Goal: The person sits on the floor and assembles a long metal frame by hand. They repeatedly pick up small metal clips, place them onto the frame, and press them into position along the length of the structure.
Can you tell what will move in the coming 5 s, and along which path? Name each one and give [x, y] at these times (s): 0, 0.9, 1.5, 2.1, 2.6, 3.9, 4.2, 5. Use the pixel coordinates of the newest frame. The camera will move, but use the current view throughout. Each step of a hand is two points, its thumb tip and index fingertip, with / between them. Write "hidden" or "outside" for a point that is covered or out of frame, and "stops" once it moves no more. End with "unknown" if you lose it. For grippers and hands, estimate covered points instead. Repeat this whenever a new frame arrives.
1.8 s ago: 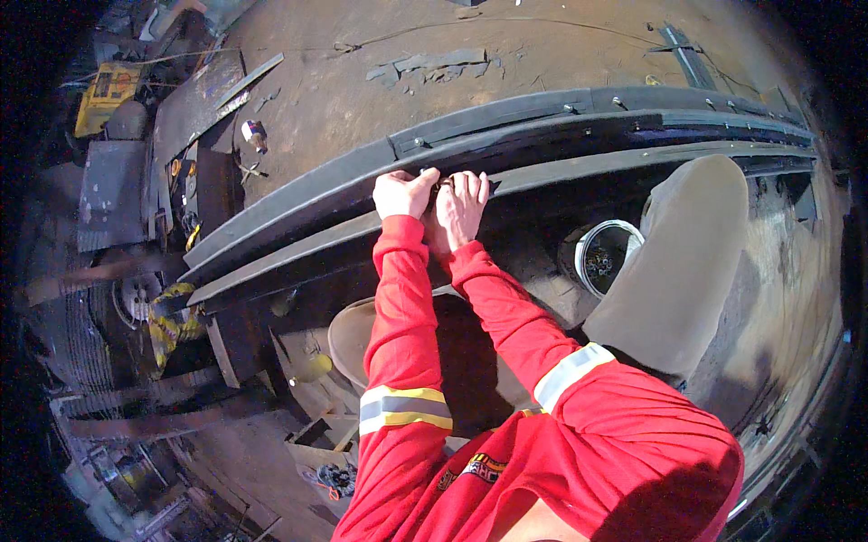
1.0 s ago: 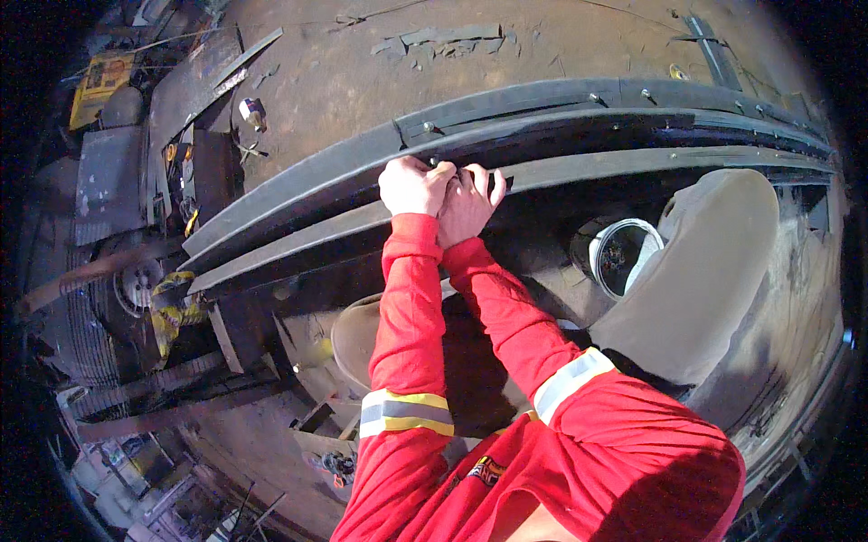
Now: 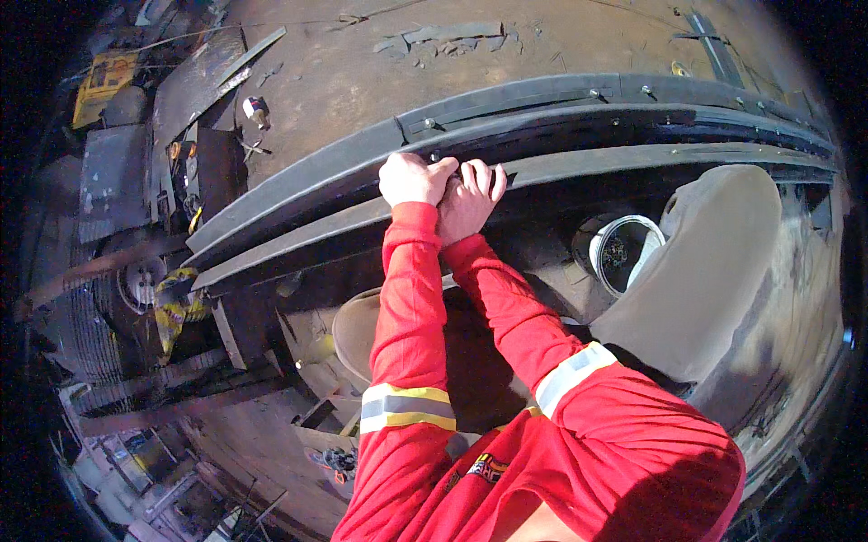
small metal socket wrench: [497, 157] [607, 129] [598, 128] [598, 127] [601, 126] [606, 129] [602, 127] [610, 143]
left hand: [450, 159]/[424, 176] [610, 131]/[589, 136] [607, 130]/[585, 136] [599, 126]/[588, 145] [616, 129]/[589, 138] [619, 131]/[595, 148] [612, 124]/[592, 143] [492, 116]/[491, 119]
right hand: [440, 182]/[449, 182] [607, 155]/[624, 145] [614, 148]/[615, 144] [601, 144]/[609, 149] [605, 146]/[616, 147] [597, 144]/[614, 143] [603, 146]/[618, 144] [603, 143]/[613, 155]

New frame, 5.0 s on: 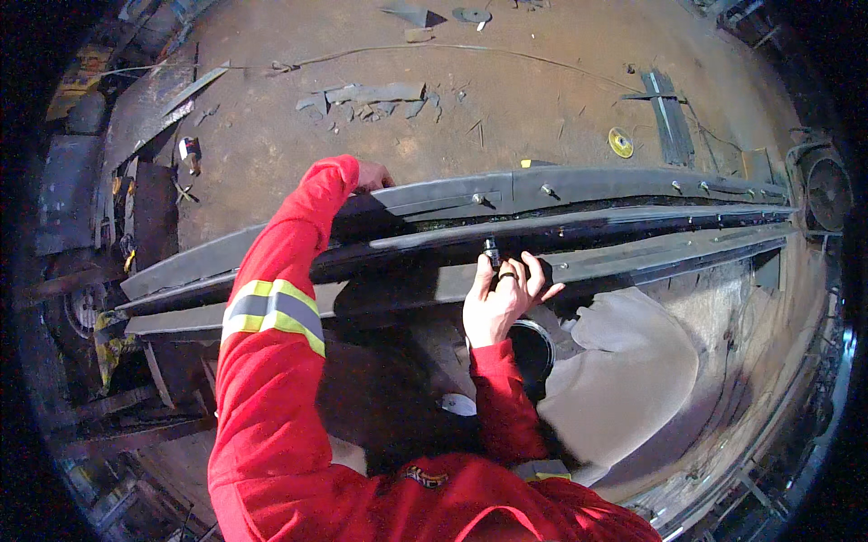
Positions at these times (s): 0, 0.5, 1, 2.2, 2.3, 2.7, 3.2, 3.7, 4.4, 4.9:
small metal socket wrench: [492, 253] [490, 251] [488, 257] [492, 253] [488, 252] [495, 243] [497, 229] [490, 233] hidden hidden
left hand: [389, 199]/[392, 198] [453, 187]/[456, 186] [425, 186]/[415, 201] [420, 197]/[427, 194] [417, 189]/[421, 184] [442, 167]/[420, 167] [498, 221]/[478, 237] [510, 233]/[475, 244] [495, 217]/[467, 233] [479, 227]/[463, 239]
right hand: [481, 256]/[495, 265] [479, 255]/[495, 263] [480, 262]/[494, 268] [481, 257]/[496, 263] [482, 256]/[499, 261] [490, 246]/[501, 256] [493, 246]/[501, 241] [484, 255]/[499, 243] [494, 250]/[511, 245] [474, 251]/[480, 257]

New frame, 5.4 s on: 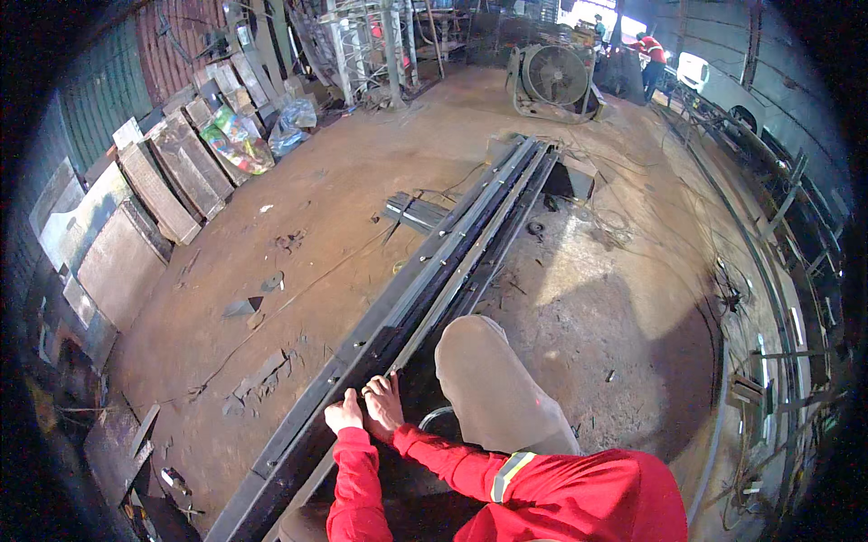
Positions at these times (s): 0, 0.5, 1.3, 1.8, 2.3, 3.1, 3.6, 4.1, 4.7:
small metal socket wrench: hidden hidden [361, 389] [362, 386] [365, 384] [379, 366] [386, 356] [384, 367] [377, 389]
left hand: [349, 389]/[351, 405] [353, 384]/[350, 405] [357, 426]/[352, 432] [348, 436]/[341, 438] [344, 437]/[334, 435] [346, 435]/[340, 440] [351, 429]/[336, 429] [358, 428]/[343, 426] [360, 425]/[348, 425]
right hand: [365, 396]/[367, 389] [357, 400]/[369, 399] [356, 393]/[372, 396] [354, 390]/[375, 387] [362, 395]/[372, 381] [354, 390]/[365, 383] [380, 366]/[391, 354] [380, 372]/[393, 358] [366, 388]/[383, 384]

